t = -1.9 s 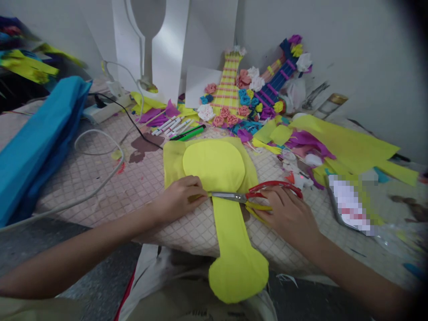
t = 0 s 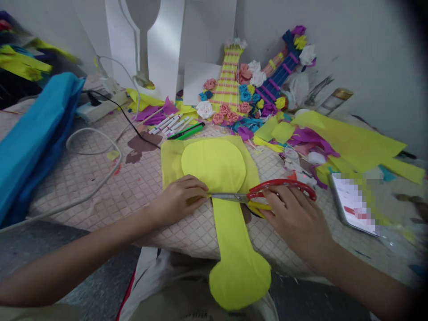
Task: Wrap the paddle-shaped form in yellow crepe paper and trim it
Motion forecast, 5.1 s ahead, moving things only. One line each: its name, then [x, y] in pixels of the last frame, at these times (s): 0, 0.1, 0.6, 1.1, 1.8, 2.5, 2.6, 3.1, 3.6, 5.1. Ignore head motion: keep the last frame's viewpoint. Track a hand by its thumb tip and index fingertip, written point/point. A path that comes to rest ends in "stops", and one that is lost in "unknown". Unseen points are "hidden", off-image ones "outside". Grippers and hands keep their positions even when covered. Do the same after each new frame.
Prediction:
red and yellow handled scissors: [244, 199] [244, 199] [243, 197] [242, 197] [242, 197] [240, 197] [240, 197] [239, 198] [240, 199] [248, 210]
paddle form with yellow crepe paper: [224, 189] [224, 189] [224, 189] [224, 188] [223, 188] [220, 190] [220, 190] [219, 189] [219, 190] [227, 201]
left hand: [205, 200]/[209, 200] [205, 200]/[209, 200] [205, 199]/[211, 199] [204, 199]/[209, 199] [194, 203]/[199, 204] [194, 204]/[196, 205] [194, 203]/[196, 205] [193, 202]/[197, 203] [193, 201]/[195, 201] [203, 219]/[209, 217]
right hand: [265, 204]/[263, 198] [266, 203]/[262, 198] [262, 202]/[264, 196] [263, 202]/[260, 198] [260, 203]/[260, 195] [255, 203]/[257, 193] [256, 203]/[256, 193] [251, 206]/[257, 195] [250, 208]/[259, 196] [260, 218]/[264, 202]

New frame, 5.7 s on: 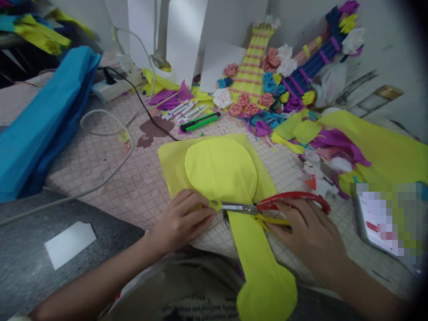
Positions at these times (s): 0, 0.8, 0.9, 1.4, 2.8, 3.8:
red and yellow handled scissors: [255, 210] [253, 211] [252, 212] [252, 213] [245, 225] [242, 224]
paddle form with yellow crepe paper: [237, 198] [235, 200] [235, 200] [233, 201] [227, 212] hidden
left hand: [209, 218]/[217, 214] [207, 221]/[215, 217] [206, 221]/[215, 217] [201, 221]/[208, 211] [193, 236]/[200, 234] unknown
right hand: [271, 217]/[275, 204] [269, 218]/[273, 207] [269, 219]/[272, 207] [264, 221]/[272, 210] [260, 235]/[263, 222] [261, 232]/[259, 218]

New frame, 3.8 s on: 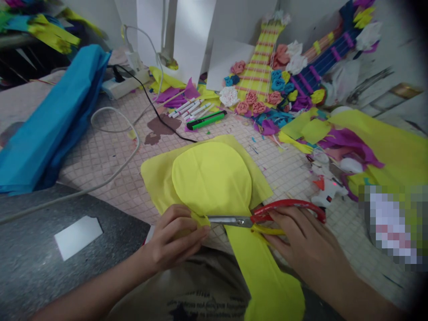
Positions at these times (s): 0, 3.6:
red and yellow handled scissors: [249, 222] [312, 221]
right hand: [269, 231]/[266, 217] [308, 232]/[308, 222]

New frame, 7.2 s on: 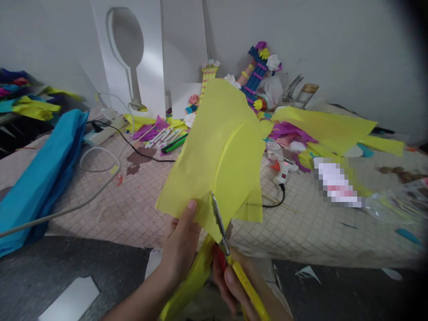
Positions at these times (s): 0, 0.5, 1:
left hand: [194, 199]/[198, 196] [194, 200]/[195, 198] [183, 188]/[183, 179]
right hand: [221, 266]/[215, 280] [217, 273]/[210, 282] [234, 267]/[215, 270]

